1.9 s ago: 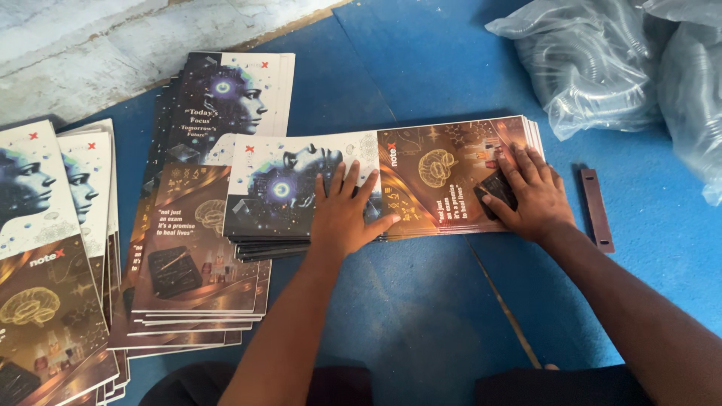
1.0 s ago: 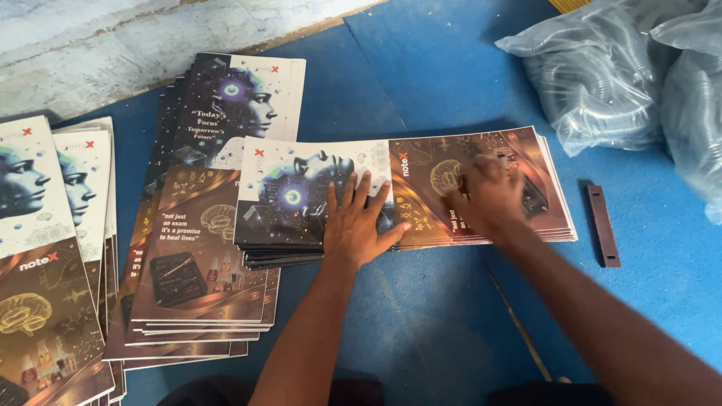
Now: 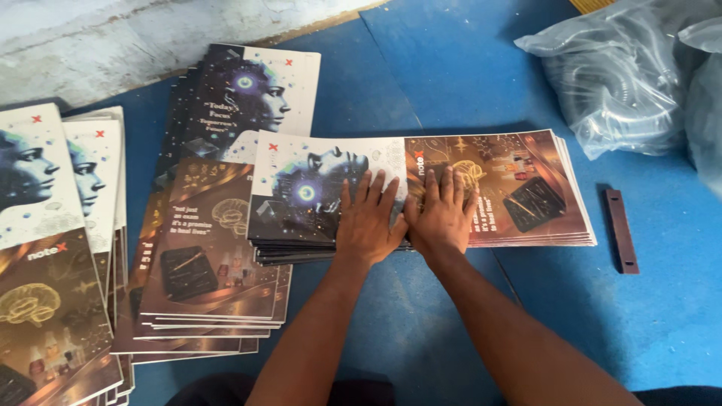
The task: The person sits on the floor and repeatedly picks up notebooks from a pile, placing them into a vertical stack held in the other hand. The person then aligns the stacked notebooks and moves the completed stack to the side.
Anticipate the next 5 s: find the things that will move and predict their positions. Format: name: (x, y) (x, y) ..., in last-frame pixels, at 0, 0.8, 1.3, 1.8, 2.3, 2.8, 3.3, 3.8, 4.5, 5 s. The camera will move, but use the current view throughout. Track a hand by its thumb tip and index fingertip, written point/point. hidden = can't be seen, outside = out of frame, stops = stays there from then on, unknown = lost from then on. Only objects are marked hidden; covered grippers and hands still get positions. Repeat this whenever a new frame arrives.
stack of printed notebooks: (407, 192) (407, 192) (407, 192) (407, 192) (413, 187) (415, 191) (416, 199) (416, 206) (417, 174) (425, 175)
left hand: (404, 218)/(393, 178) (331, 196)/(305, 169) (313, 193)/(290, 176) (297, 185)/(274, 174) (288, 186)/(264, 169) (284, 196)/(260, 211) (275, 204)/(269, 220) (276, 204)/(272, 216) (277, 205)/(269, 179) (275, 212)/(263, 185)
right hand: (409, 197)/(433, 169) (414, 200)/(438, 171) (414, 199)/(436, 172) (425, 200)/(440, 176) (518, 208)/(558, 205) (550, 194)/(566, 213) (558, 196)/(602, 205) (562, 194)/(570, 203) (576, 184)/(575, 169) (587, 186)/(584, 174)

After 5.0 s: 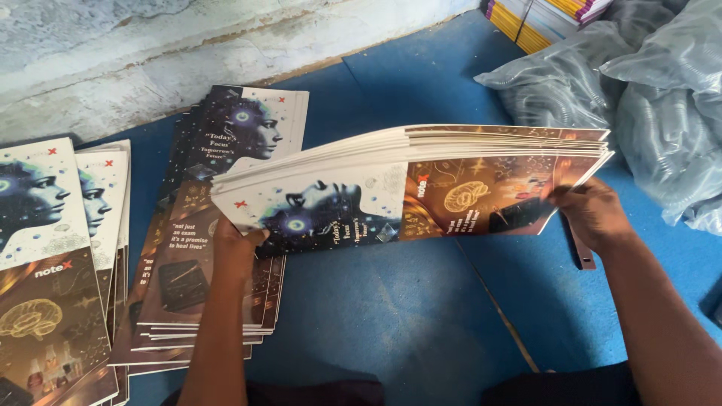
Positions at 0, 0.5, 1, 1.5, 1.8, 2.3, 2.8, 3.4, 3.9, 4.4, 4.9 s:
stack of printed notebooks: (404, 189) (410, 197) (413, 208) (413, 205) (412, 203) (417, 201) (413, 204) (418, 212) (416, 205) (419, 214) (419, 213)
left hand: (268, 231)/(256, 206) (244, 229)/(233, 192) (213, 198)/(232, 193) (220, 194)/(240, 187) (217, 185)/(243, 182) (218, 184)/(246, 177) (227, 181)/(237, 168) (232, 195)/(247, 196) (230, 193)/(245, 186) (228, 194)/(243, 192) (218, 200)/(241, 182)
right hand: (552, 196)/(549, 185) (585, 188)/(564, 175) (608, 156)/(579, 157) (606, 143)/(584, 152) (604, 143)/(582, 156) (618, 139)/(583, 150) (606, 143)/(576, 148) (611, 142)/(589, 158) (610, 141)/(589, 166) (615, 146)/(591, 164) (624, 140)/(588, 156)

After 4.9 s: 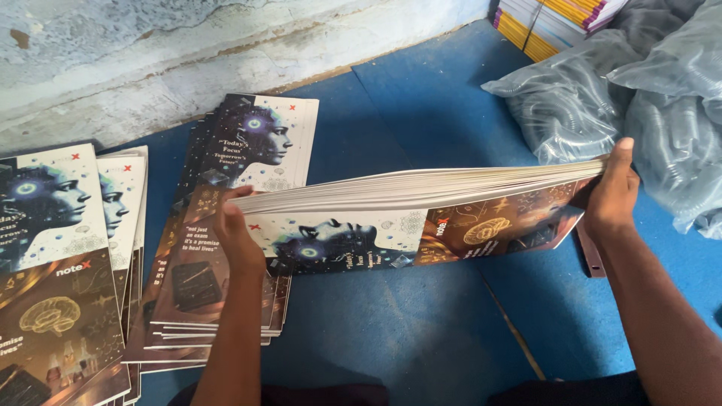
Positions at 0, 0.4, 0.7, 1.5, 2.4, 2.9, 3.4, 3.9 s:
stack of printed notebooks: (423, 219) (416, 213) (418, 211) (418, 216) (408, 242) stops
left hand: (226, 205)/(249, 188) (257, 205)/(241, 200) (258, 228)/(239, 196) (264, 230)/(263, 214) (280, 199)/(269, 204) (286, 201)/(257, 197) (351, 267)/(358, 273) (326, 270)/(333, 279)
right hand: (628, 146)/(592, 162) (597, 182)/(587, 167) (583, 192)/(580, 172) (571, 202)/(570, 181) (536, 203)/(539, 186) (521, 200)/(530, 193) stops

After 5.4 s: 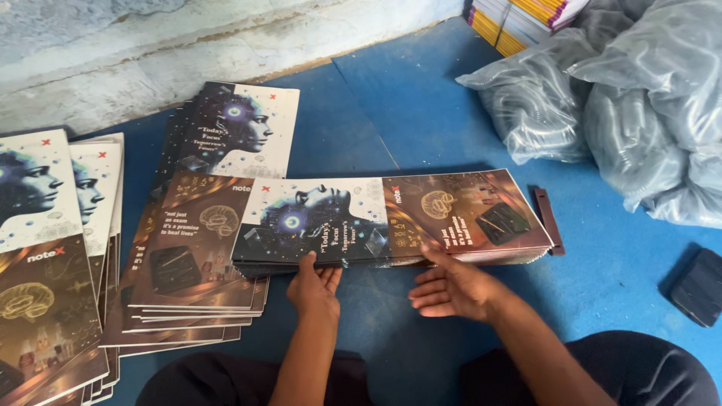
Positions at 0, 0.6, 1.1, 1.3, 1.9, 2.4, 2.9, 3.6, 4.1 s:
stack of printed notebooks: (387, 220) (387, 220) (431, 195) (488, 164) outside outside outside outside outside
left hand: (313, 253)/(321, 256) (313, 252)/(317, 256) (341, 218)/(342, 224) (387, 181)/(385, 182) (652, 190)/(643, 197) outside (708, 321)/(703, 329) outside/(712, 336) outside/(714, 330)
right hand: (426, 249)/(419, 281) (455, 241)/(453, 240) (512, 224)/(507, 217) (582, 210)/(575, 203) outside outside outside outside outside

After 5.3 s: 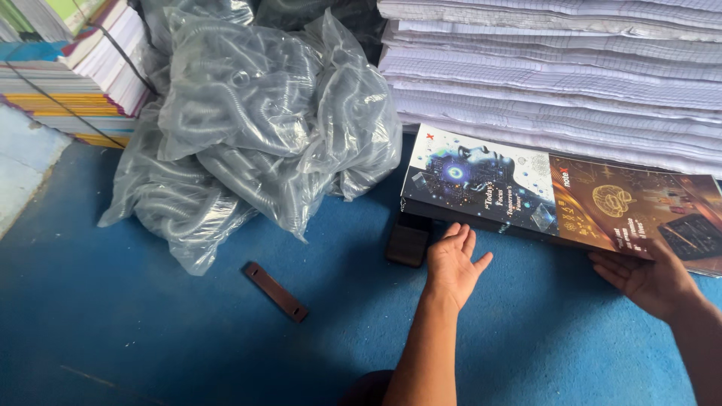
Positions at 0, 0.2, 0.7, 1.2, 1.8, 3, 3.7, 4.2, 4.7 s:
stack of printed notebooks: (553, 197) (559, 211) (332, 300) stops
left hand: (462, 231)/(458, 226) (457, 235)/(451, 229) (440, 242)/(438, 232) (375, 250)/(387, 225) (147, 376)/(173, 329) outside outside outside outside
right hand: (639, 236)/(616, 244) (640, 228)/(621, 260) (637, 234)/(602, 269) (541, 169)/(556, 194) (299, 203)/(311, 221) outside outside outside outside

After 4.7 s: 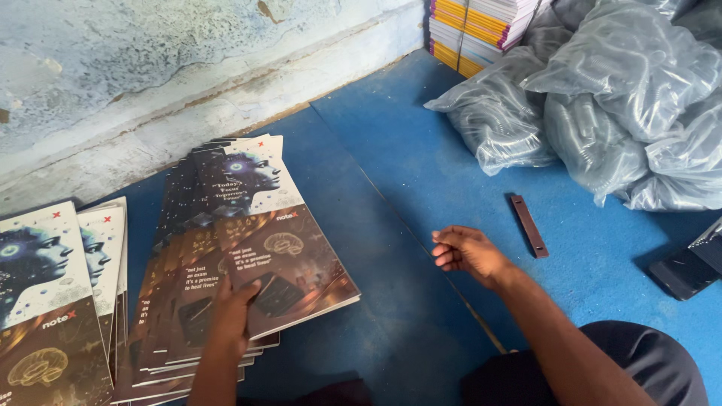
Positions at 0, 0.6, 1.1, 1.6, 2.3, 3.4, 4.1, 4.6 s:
noteX printed notebook: (259, 217) (326, 199) (369, 173) (394, 169) (418, 181) (423, 176) (416, 179) (412, 178)
noteX printed notebook: (202, 237) (202, 237) (202, 237) (202, 237) (202, 237) (223, 224) (246, 215) (294, 212)
left hand: (257, 286)/(247, 270) (366, 253)/(347, 210) (427, 218)/(405, 189) (455, 226)/(445, 197) (432, 259)/(424, 231) (216, 307)/(173, 301) (240, 288)/(223, 269) (318, 266)/(286, 219)
right hand: (434, 234)/(437, 243) (429, 225)/(428, 233) (422, 204)/(413, 206) (434, 202)/(429, 190) (457, 204)/(456, 179) (464, 234)/(475, 183) (445, 231)/(457, 185) (436, 236)/(444, 185)

